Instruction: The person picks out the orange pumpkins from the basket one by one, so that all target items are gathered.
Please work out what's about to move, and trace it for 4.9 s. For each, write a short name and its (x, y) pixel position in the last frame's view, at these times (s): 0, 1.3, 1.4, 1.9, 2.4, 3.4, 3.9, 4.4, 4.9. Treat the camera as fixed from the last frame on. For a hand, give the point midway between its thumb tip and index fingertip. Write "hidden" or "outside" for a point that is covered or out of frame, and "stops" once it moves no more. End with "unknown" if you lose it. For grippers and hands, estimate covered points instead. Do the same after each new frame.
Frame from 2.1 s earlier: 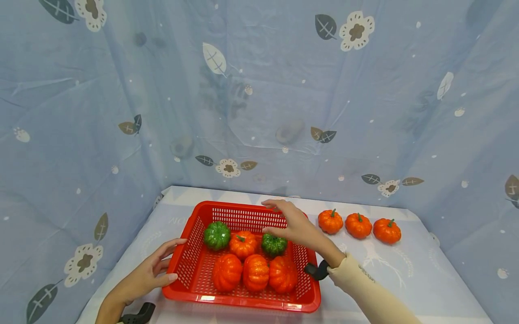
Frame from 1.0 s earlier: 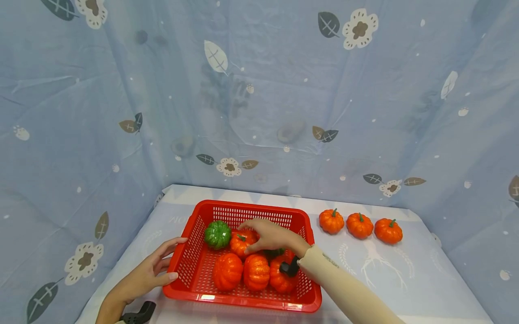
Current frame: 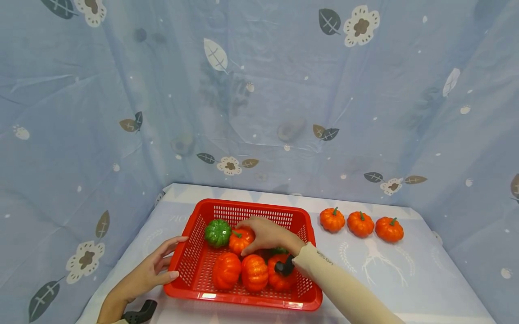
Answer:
orange toy pumpkin: (242, 240) (264, 220) (267, 219) (290, 219) (309, 222) (338, 232) (340, 241) (341, 245) (340, 245)
right hand: (235, 242) (257, 220) (261, 219) (284, 217) (304, 221) (335, 230) (338, 238) (338, 241) (340, 237)

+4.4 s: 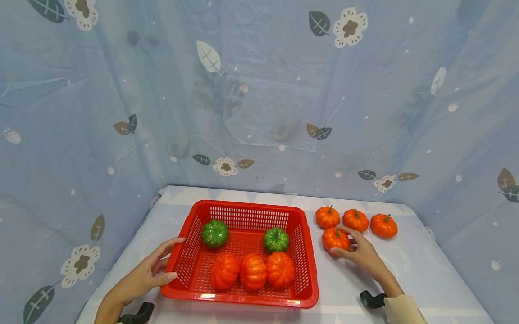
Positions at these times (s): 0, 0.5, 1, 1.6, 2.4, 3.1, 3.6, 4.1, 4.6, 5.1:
orange toy pumpkin: (253, 272) (253, 272) (253, 272) (253, 272) (253, 272) (253, 272) (252, 268) (250, 253) (255, 248) (252, 244)
right hand: (333, 239) (336, 235) (338, 220) (304, 214) (264, 226) (242, 256) (246, 265) (243, 254) (246, 251) (244, 244)

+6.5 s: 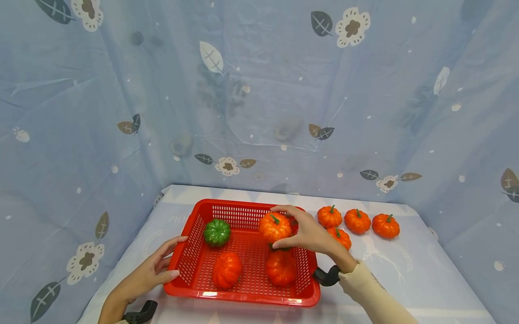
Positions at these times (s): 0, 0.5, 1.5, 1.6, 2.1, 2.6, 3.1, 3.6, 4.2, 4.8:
orange toy pumpkin: (276, 228) (290, 225) (331, 224) (335, 226) (353, 230) (370, 237) (371, 245) (367, 246) stops
right hand: (269, 228) (286, 225) (328, 224) (332, 224) (350, 227) (367, 234) (370, 241) (368, 244) (367, 243) (361, 225)

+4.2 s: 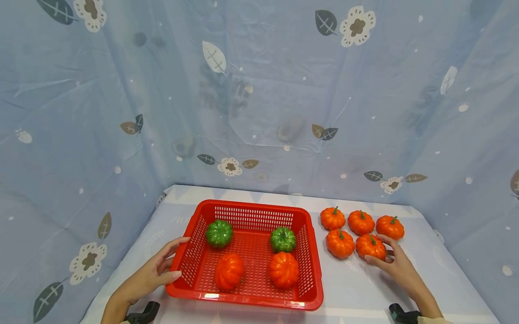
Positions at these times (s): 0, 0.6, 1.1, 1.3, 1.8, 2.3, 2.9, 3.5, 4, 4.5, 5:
orange toy pumpkin: (230, 272) (230, 272) (230, 272) (230, 272) (230, 272) (230, 272) (230, 272) (231, 262) (236, 253) (242, 255) (238, 246)
right hand: (371, 246) (365, 227) (325, 219) (310, 219) (271, 227) (238, 247) (224, 274) (221, 262) (228, 257) (235, 259) (229, 249)

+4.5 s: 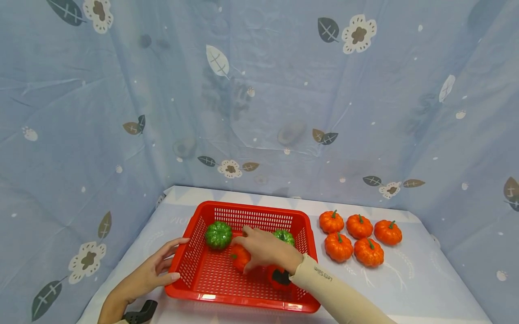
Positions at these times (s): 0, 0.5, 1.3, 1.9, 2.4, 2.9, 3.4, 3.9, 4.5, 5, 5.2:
orange toy pumpkin: (241, 257) (238, 248) (252, 237) (271, 232) (287, 231) (308, 232) (330, 234) (356, 241) (386, 248) (402, 253) (402, 255)
right hand: (234, 260) (229, 250) (244, 236) (265, 231) (284, 229) (305, 230) (328, 231) (355, 238) (386, 244) (403, 248) (405, 249)

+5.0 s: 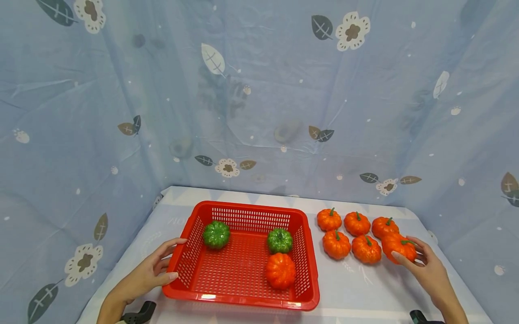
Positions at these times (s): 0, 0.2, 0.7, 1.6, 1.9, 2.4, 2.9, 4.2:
right hand: (401, 245) (403, 246) (400, 248) (404, 245) (404, 237) (368, 223) (328, 220) (261, 246)

